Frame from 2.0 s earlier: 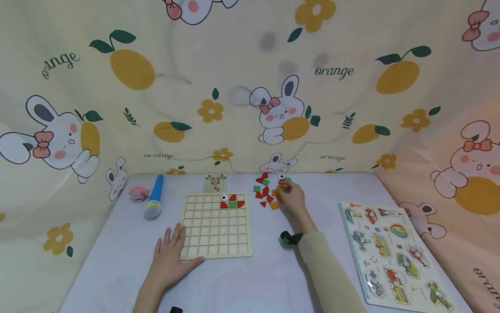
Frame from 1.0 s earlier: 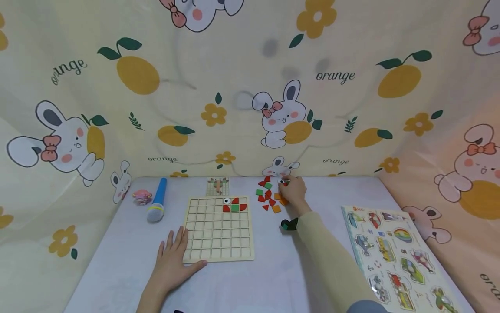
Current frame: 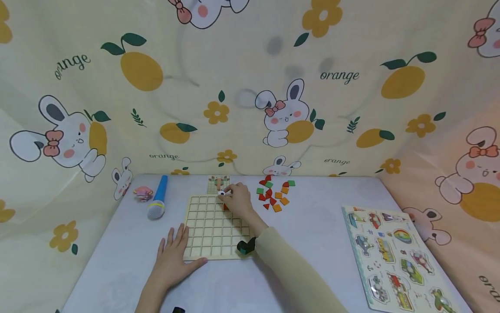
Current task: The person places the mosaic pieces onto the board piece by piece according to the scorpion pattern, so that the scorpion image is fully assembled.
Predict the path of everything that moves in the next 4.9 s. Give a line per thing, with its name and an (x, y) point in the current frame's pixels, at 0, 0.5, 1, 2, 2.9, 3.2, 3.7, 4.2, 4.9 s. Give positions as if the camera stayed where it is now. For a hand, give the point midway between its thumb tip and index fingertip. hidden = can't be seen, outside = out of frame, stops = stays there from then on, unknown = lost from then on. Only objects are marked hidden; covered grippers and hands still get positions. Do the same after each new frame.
white eye mosaic piece: (221, 193) (211, 198) stops
red quarter-circle mosaic piece: (273, 201) (273, 201) (273, 201) hidden (270, 203) (270, 204) (267, 204) (267, 204) (253, 200)
right hand: (226, 194) (215, 199) (215, 198) (266, 194) (275, 205) (276, 204) (274, 204) (273, 204) (259, 201)

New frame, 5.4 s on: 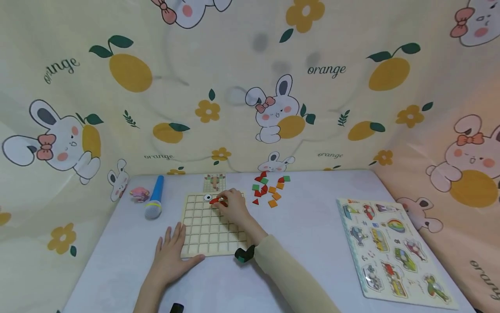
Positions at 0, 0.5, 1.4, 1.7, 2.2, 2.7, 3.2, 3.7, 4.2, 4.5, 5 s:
green square mosaic piece: (287, 178) (287, 178) (287, 178) (287, 178) (287, 178) (287, 178) (287, 178) (287, 180) (286, 182) (273, 184) (222, 195)
right hand: (220, 201) (212, 205) (212, 204) (212, 204) (232, 194) (280, 192) (294, 179) (294, 179) (294, 182) (280, 185) (229, 195)

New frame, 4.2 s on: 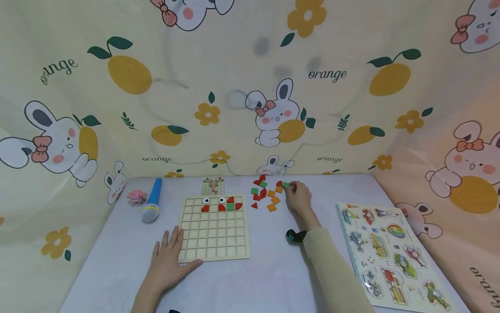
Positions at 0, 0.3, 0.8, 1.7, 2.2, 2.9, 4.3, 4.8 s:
green square mosaic piece: (285, 185) (272, 188) (221, 198) (197, 206) stops
right hand: (293, 185) (279, 189) (228, 198) (204, 206) (203, 207) (203, 206) (288, 183) (287, 185)

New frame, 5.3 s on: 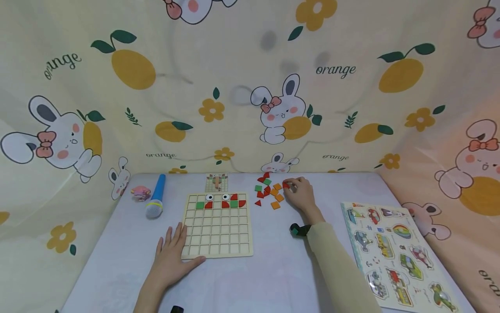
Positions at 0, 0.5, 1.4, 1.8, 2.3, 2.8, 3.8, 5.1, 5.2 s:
red quarter-circle mosaic piece: (287, 184) (287, 185) (287, 186) (284, 185) (240, 188) (206, 194) (200, 197) stops
right hand: (290, 185) (290, 185) (289, 187) (287, 186) (243, 189) (210, 195) (205, 196) (263, 195) (267, 194)

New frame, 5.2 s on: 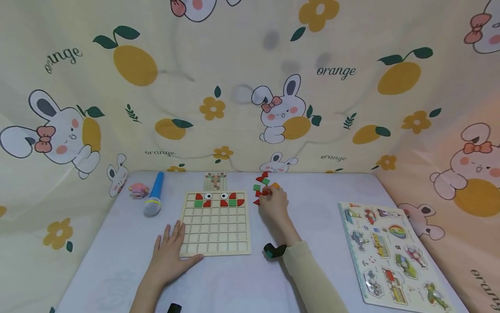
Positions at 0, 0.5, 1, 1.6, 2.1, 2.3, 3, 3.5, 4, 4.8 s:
red quarter-circle mosaic piece: (259, 194) (259, 193) (260, 193) (258, 194) (259, 195) (260, 195) (259, 194) (230, 192) (200, 200) (190, 203)
right hand: (265, 194) (264, 193) (263, 193) (264, 195) (262, 196) (263, 196) (264, 195) (235, 194) (205, 202) (196, 202)

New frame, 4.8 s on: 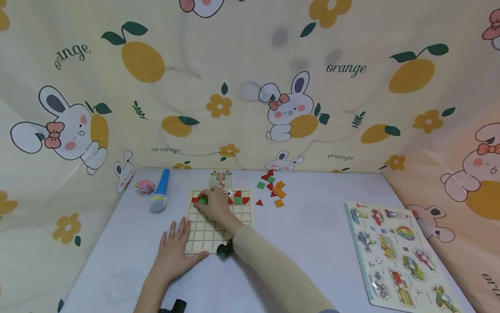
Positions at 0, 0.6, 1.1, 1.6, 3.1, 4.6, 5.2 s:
right hand: (201, 200) (201, 200) (201, 200) (224, 189) (283, 197) (281, 183) (266, 185)

